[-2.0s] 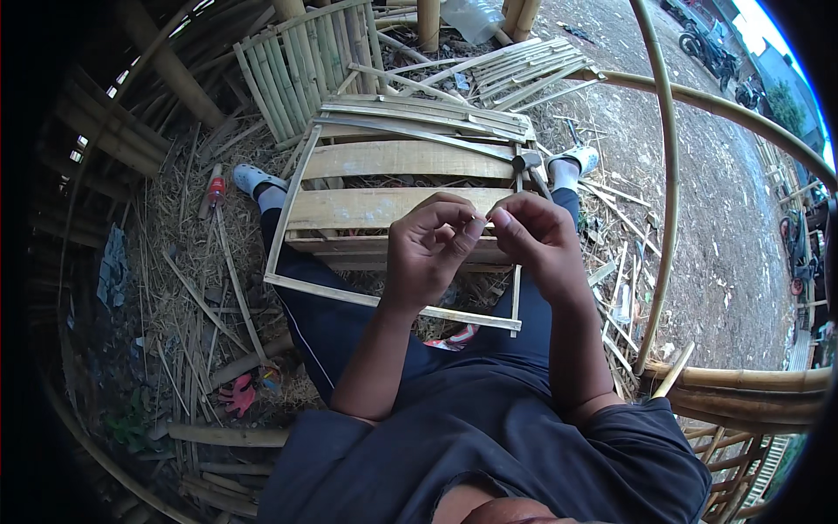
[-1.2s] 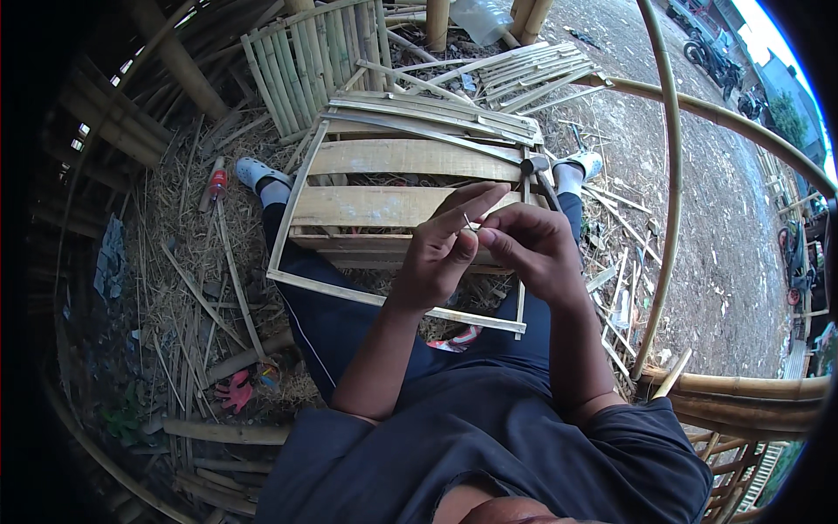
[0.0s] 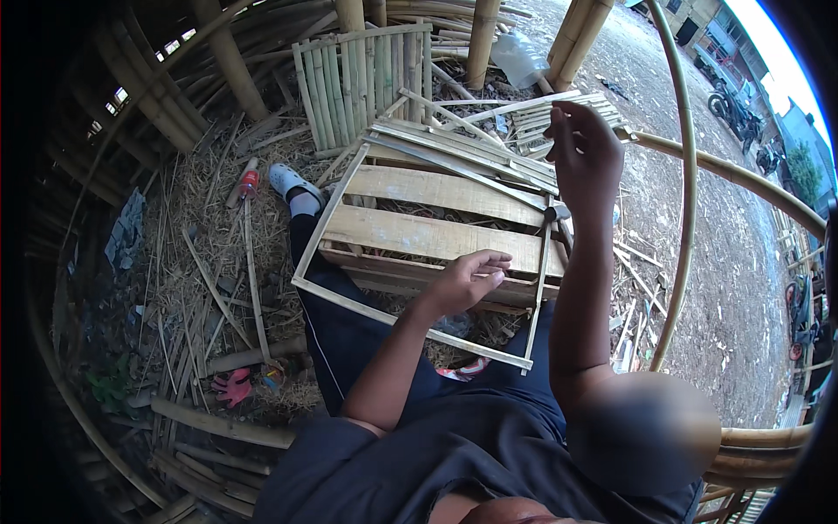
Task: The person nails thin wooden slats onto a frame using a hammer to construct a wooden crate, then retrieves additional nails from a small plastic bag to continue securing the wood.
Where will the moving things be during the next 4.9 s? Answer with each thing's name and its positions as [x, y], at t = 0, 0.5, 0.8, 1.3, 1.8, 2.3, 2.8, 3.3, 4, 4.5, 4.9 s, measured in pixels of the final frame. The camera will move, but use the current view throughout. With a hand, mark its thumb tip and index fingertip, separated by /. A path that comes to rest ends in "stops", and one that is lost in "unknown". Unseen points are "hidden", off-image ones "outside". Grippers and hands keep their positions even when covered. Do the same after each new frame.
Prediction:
clear plastic bag: [453, 322] [453, 322] [453, 322] [444, 311] [436, 300] [455, 272] [462, 266] [476, 275] [481, 271] [484, 270] [489, 273]
left hand: [500, 276]/[508, 258] [466, 273]/[464, 256] [449, 281]/[444, 258] unknown
right hand: [554, 111]/[552, 106] [488, 298]/[488, 299] [461, 320]/[467, 322] [446, 330]/[453, 328] [467, 296]/[464, 290] [469, 259]/[487, 255] [465, 282]/[478, 262] [510, 275]/[500, 269] [499, 285]/[506, 255] [520, 267]/[521, 262] [522, 265]/[528, 264]

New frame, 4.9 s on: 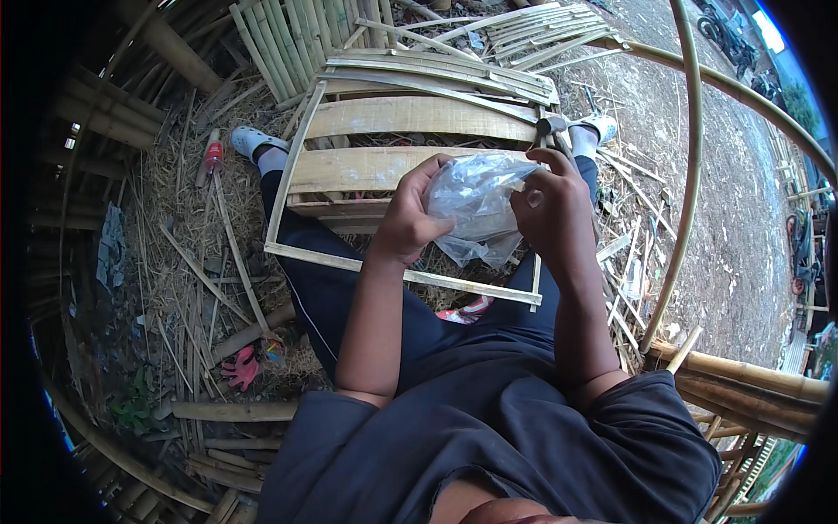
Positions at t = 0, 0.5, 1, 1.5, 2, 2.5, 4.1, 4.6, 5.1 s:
small metal nail: hidden hidden hidden hidden hidden hidden [466, 205] [454, 181] [450, 179]
left hand: [455, 223]/[464, 169] [439, 191]/[446, 158] [427, 176]/[453, 159] [460, 192]/[467, 164] [465, 190]/[471, 175] [448, 178]/[451, 166] [465, 214]/[467, 196] [453, 189]/[452, 177] [450, 186]/[448, 174]
right hand: [519, 189]/[525, 187] [506, 198]/[517, 190] [506, 204]/[513, 182] [516, 193]/[516, 178] [511, 206]/[511, 198] [496, 206]/[502, 192] [466, 205]/[469, 220] [489, 161]/[489, 166] [513, 127]/[519, 115]

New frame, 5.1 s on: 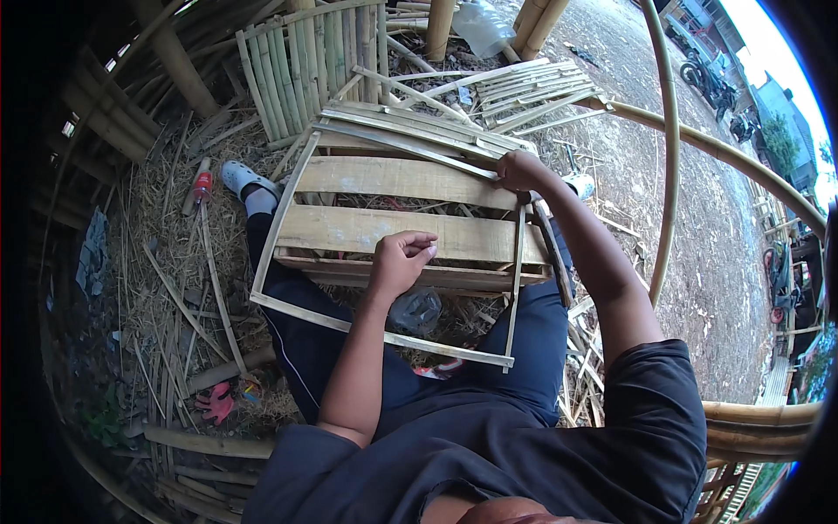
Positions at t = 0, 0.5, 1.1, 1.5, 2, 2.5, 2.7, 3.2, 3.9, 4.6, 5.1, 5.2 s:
hammer with dark handle: [547, 233] [547, 233] [547, 233] [549, 221] [560, 216] [572, 217] [576, 217] [586, 218] [597, 196] [589, 191] stops
small metal nail: [435, 242] [432, 236] [431, 235] [428, 235] [507, 168] [514, 167] [517, 167] [520, 172] [522, 170] [522, 172] hidden hidden
left hand: [434, 249]/[433, 237] [431, 243]/[429, 231] [430, 240]/[428, 230] [426, 237]/[426, 229] [507, 172]/[505, 165] [512, 170]/[515, 165] [513, 171]/[515, 164] [518, 172]/[517, 166] stops
right hand: [497, 190]/[504, 178] [507, 179]/[508, 173] [510, 174]/[516, 169] [544, 233]/[569, 244] [553, 257]/[555, 263] [560, 261]/[553, 271] [559, 259]/[553, 268] [564, 261]/[555, 272] [565, 236]/[561, 251] [559, 232]/[553, 250] [557, 225]/[554, 247] [554, 224]/[554, 249]

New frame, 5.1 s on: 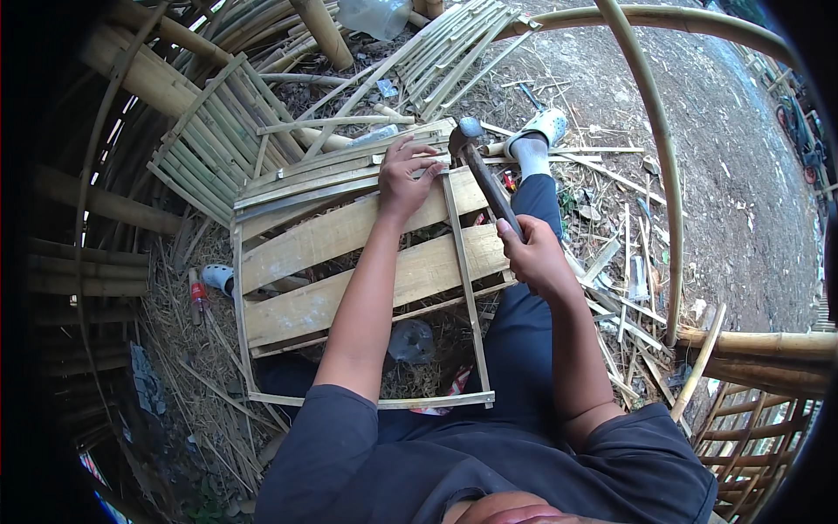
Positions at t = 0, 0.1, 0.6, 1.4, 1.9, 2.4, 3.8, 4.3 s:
hammer with dark handle: [486, 178] [484, 178] [475, 173] [471, 175] [476, 161] [472, 175] [482, 165] [476, 176]
right hand: [497, 221]/[506, 246] [492, 222]/[507, 248] [489, 213]/[509, 241] [484, 213]/[506, 235] [489, 206]/[508, 231] [483, 217]/[508, 242] [490, 213]/[510, 243] [481, 218]/[503, 250]

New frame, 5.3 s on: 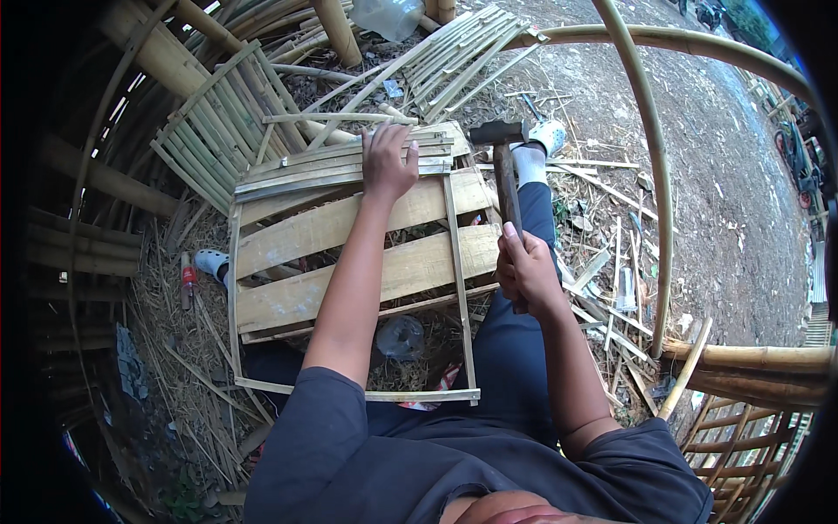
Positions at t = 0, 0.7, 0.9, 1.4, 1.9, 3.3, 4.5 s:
hammer with dark handle: [505, 181] [542, 155] [534, 154] [486, 175] [455, 183] [428, 185] [441, 191]
left hand: [411, 142]/[409, 128] [409, 149]/[405, 132] [408, 149]/[404, 132] [432, 180]/[425, 141] [431, 180]/[422, 135] [423, 180]/[412, 127] [402, 150]/[402, 137]
right hand: [503, 226]/[504, 254] [527, 207]/[518, 221] [520, 209]/[517, 227] [453, 228]/[472, 233] [455, 239]/[469, 233] [451, 245]/[461, 237] [453, 245]/[459, 239]

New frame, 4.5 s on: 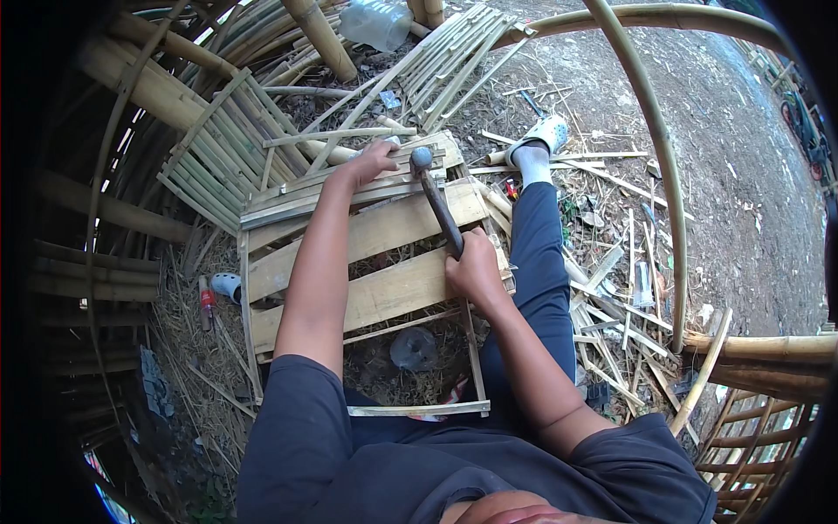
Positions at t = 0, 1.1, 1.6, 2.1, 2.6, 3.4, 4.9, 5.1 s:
hammer with dark handle: [439, 203] [426, 197] [430, 192] [477, 187] [464, 190] [457, 190] [456, 159] [453, 183]
slatted bamboo frame: [343, 183] [328, 186] stops
thin bamboo slat: [356, 198] [323, 206] [329, 204] stops
left hand: [398, 164]/[399, 151] [387, 139]/[383, 145] [387, 141]/[385, 140] [397, 156]/[390, 142] stops
right hand: [455, 257]/[461, 250] [451, 249]/[457, 241] [453, 246]/[460, 239] [482, 238]/[496, 247] [475, 229]/[495, 241] [473, 227]/[491, 238] [468, 217]/[492, 228] [469, 229]/[492, 237]

